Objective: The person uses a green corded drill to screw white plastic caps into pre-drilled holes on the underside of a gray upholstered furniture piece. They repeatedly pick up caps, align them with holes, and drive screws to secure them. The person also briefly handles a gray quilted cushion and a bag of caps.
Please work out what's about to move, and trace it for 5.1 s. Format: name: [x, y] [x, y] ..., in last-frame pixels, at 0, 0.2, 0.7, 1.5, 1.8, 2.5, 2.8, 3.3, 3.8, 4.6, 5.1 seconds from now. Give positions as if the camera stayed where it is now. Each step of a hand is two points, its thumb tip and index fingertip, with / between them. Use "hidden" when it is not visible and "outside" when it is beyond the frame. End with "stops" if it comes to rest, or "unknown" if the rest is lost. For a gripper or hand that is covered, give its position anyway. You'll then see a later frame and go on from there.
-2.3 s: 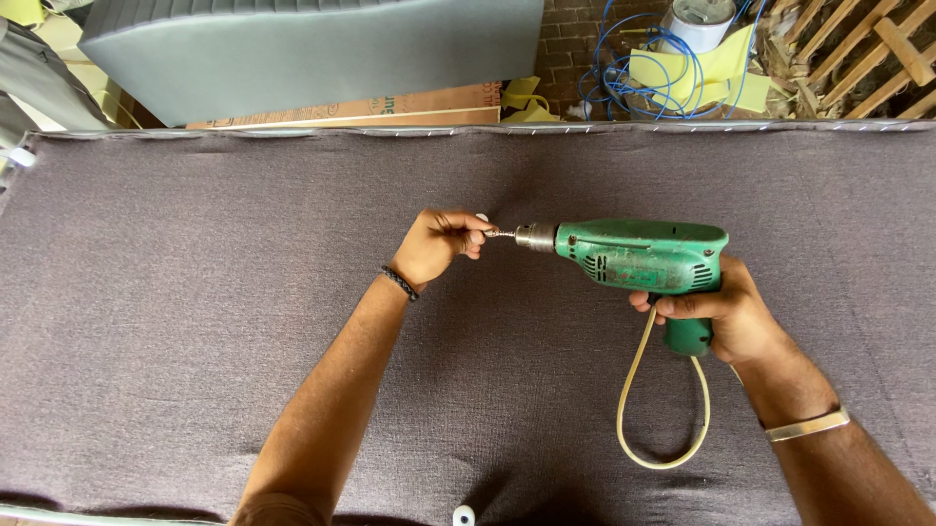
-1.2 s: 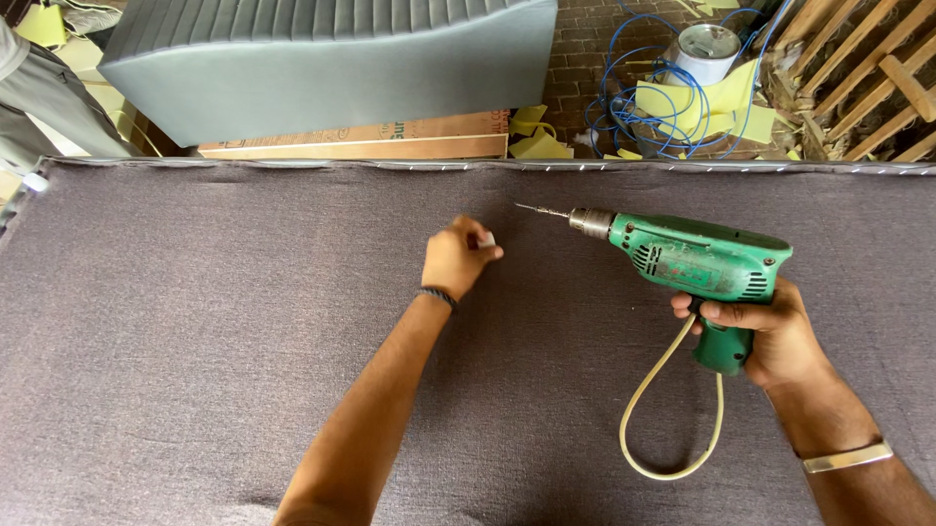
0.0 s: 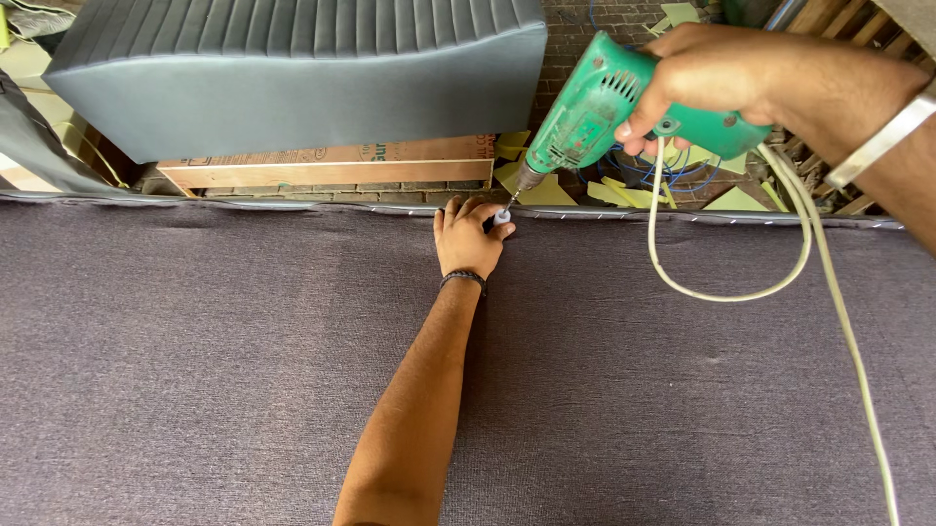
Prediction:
green corded drill: [607, 105] [580, 109] [546, 111] [544, 123] [545, 128] [582, 149] [786, 294] outside outside outside outside
white plastic cap: [502, 216] [501, 215] [499, 215] [502, 219] [437, 217] stops
left hand: [511, 227]/[500, 208] [511, 226]/[502, 206] [512, 229]/[501, 206] [497, 240]/[496, 211] [494, 207]/[498, 188] [576, 90]/[565, 94] [562, 294]/[536, 236] [613, 344]/[591, 277] [709, 457]/[710, 387] [556, 280]/[558, 273] [564, 281]/[562, 275]
right hand: [626, 138]/[622, 129] [599, 136]/[602, 129] [585, 142]/[593, 125] [594, 152]/[598, 143] [590, 147]/[591, 137] [591, 184]/[591, 174] [793, 343]/[774, 303] outside outside outside outside

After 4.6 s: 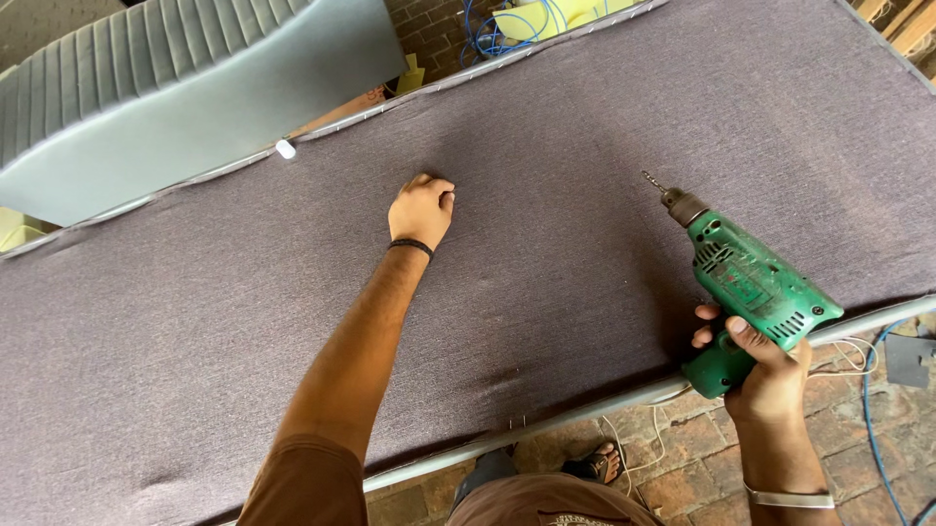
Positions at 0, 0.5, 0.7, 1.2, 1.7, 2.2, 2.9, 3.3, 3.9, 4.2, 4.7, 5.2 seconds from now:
green corded drill: [749, 285] [748, 288] [753, 288] [778, 296] [789, 292] [796, 290] [798, 288] [796, 286] [799, 285] [793, 284] [827, 318] outside
left hand: [450, 195]/[449, 189] [455, 192]/[451, 188] [457, 199]/[449, 198] [440, 183]/[442, 183] [469, 216]/[473, 197] [470, 216]/[479, 201] [476, 206]/[478, 197] [469, 191]/[470, 191] [475, 182]/[466, 180] [469, 175]/[465, 175] [629, 224]/[613, 220] [929, 390]/outside
right hand: [731, 318]/[733, 283] [733, 311]/[730, 288] [739, 314]/[737, 292] [760, 316]/[757, 297] [772, 314]/[767, 294] [780, 312]/[773, 295] [781, 311]/[774, 295] [780, 309]/[775, 291] [782, 307]/[771, 289] [778, 308]/[769, 292] [807, 346]/[796, 321] outside

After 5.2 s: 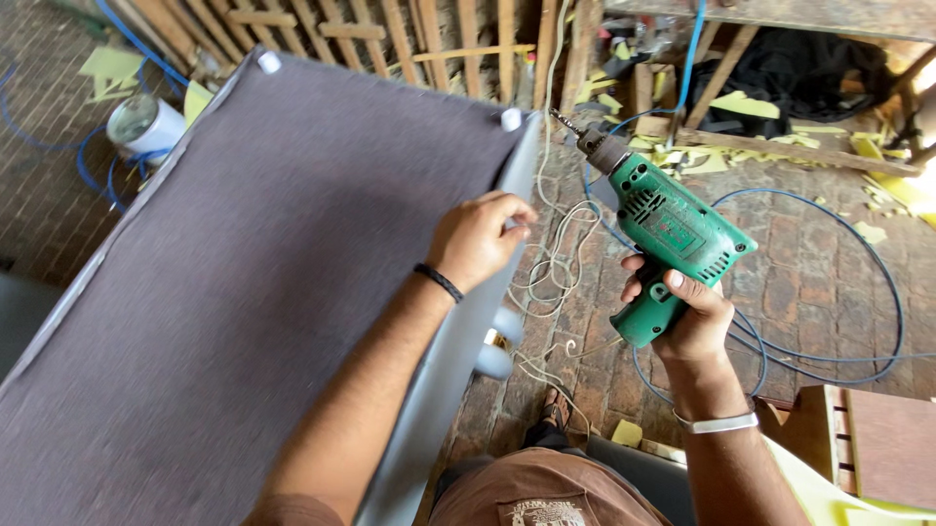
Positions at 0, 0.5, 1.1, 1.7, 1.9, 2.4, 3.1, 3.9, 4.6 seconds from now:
green corded drill: [673, 226] [838, 151] [838, 53] outside outside outside outside hidden hidden
left hand: [533, 226]/[535, 217] [627, 298]/[603, 300] [597, 61]/[612, 91] outside [544, 40]/[551, 36] [492, 72]/[494, 70] [384, 108]/[383, 110] [315, 129]/[316, 135] [227, 205]/[230, 208]
right hand: [672, 275]/[654, 229] [793, 196]/[812, 153] [794, 89]/[821, 69] outside outside outside outside [392, 89]/[389, 71] [244, 133]/[221, 138]

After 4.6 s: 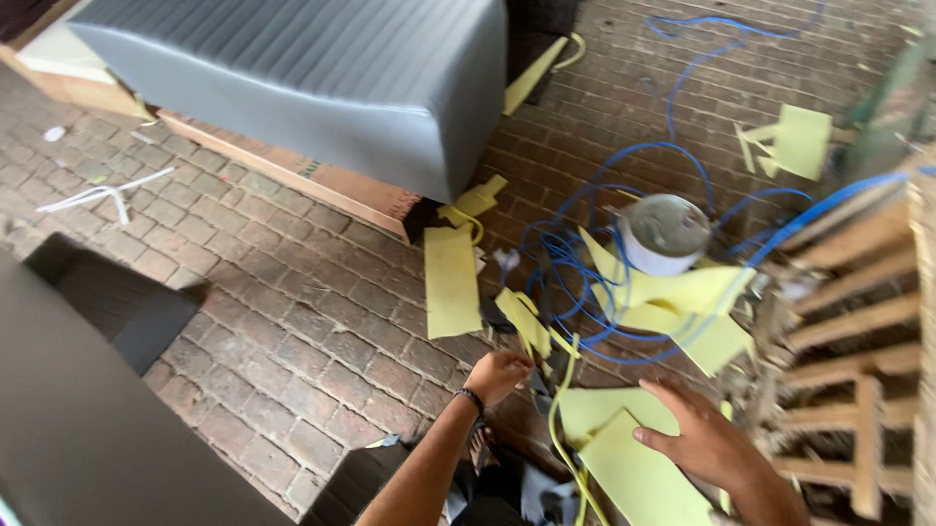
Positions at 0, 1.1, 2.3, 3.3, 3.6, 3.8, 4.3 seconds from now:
gray quilted cushion: [307, 80] [307, 80] [307, 80] [307, 80] [307, 80] [307, 80] [408, 11]
left hand: [528, 369]/[532, 366] [432, 181]/[435, 184] [458, 146]/[447, 112] [455, 156]/[430, 133] [466, 144]/[432, 150] [461, 147]/[431, 163] [467, 143]/[438, 160]
right hand: [640, 434]/[646, 379] [545, 175]/[546, 164] [487, 128]/[496, 122] [499, 61]/[503, 60] [515, 51]/[525, 39] [523, 50]/[536, 60] [525, 56]/[547, 62]

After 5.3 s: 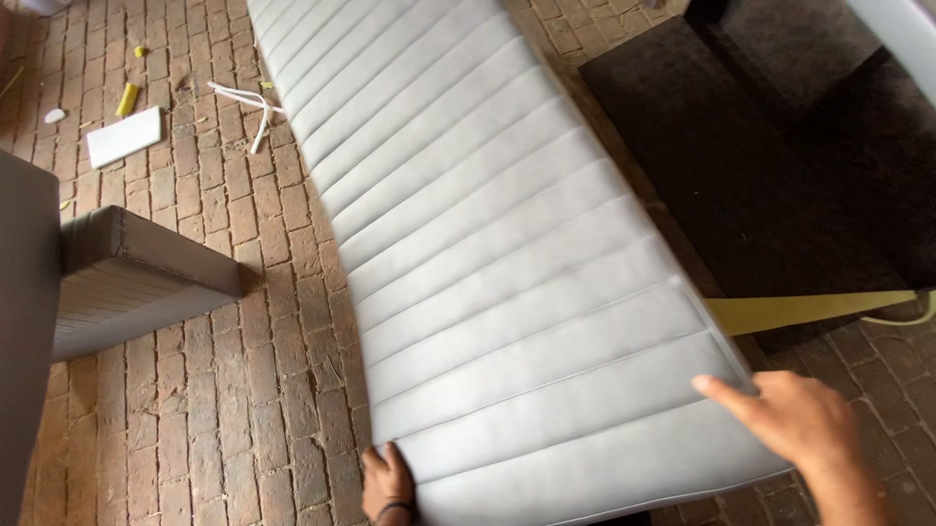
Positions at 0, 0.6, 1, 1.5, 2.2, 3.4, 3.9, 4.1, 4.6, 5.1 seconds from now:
gray quilted cushion: [475, 256] [585, 284] [520, 270] [423, 222] [426, 170] [415, 148] [421, 165] [433, 178] [407, 217] [328, 315]
left hand: [388, 438]/[370, 449] [562, 311]/[502, 281] [448, 336]/[412, 300] [351, 328]/[323, 295] [303, 282]/[291, 262] [362, 321]/[359, 317] [361, 329]/[362, 327] [356, 349]/[357, 349] [335, 382]/[320, 372] outside
right hand: [712, 387]/[775, 422] [723, 501]/[674, 468] [628, 370]/[646, 341] [584, 314]/[613, 315] [548, 223]/[564, 254] [608, 322]/[632, 354] [604, 301]/[631, 336] [598, 290]/[625, 318] [414, 335]/[418, 293] [283, 364]/[275, 317]

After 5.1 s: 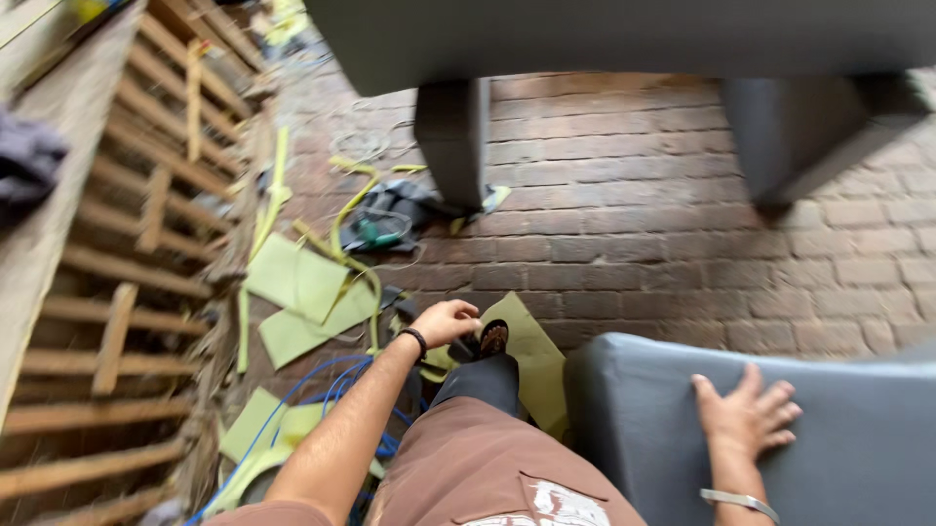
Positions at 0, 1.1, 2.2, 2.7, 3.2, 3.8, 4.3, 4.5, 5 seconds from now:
green corded drill: hidden [273, 141] [236, 122] [130, 34] [6, 88] [11, 138] outside stops
left hand: [476, 325]/[472, 311] [285, 199]/[289, 199] [278, 175]/[266, 181] [186, 300]/[186, 293] outside outside [40, 30]/[43, 24] [50, 66]/[59, 69] [30, 73]/[33, 82]
right hand: [692, 376]/[745, 363] [347, 181]/[355, 179] [257, 136]/[265, 149] [202, 94]/[193, 93] [100, 128]/[91, 118] [83, 173]/[75, 152] [67, 36]/[56, 29] [68, 42]/[56, 39] [77, 69]/[72, 64]

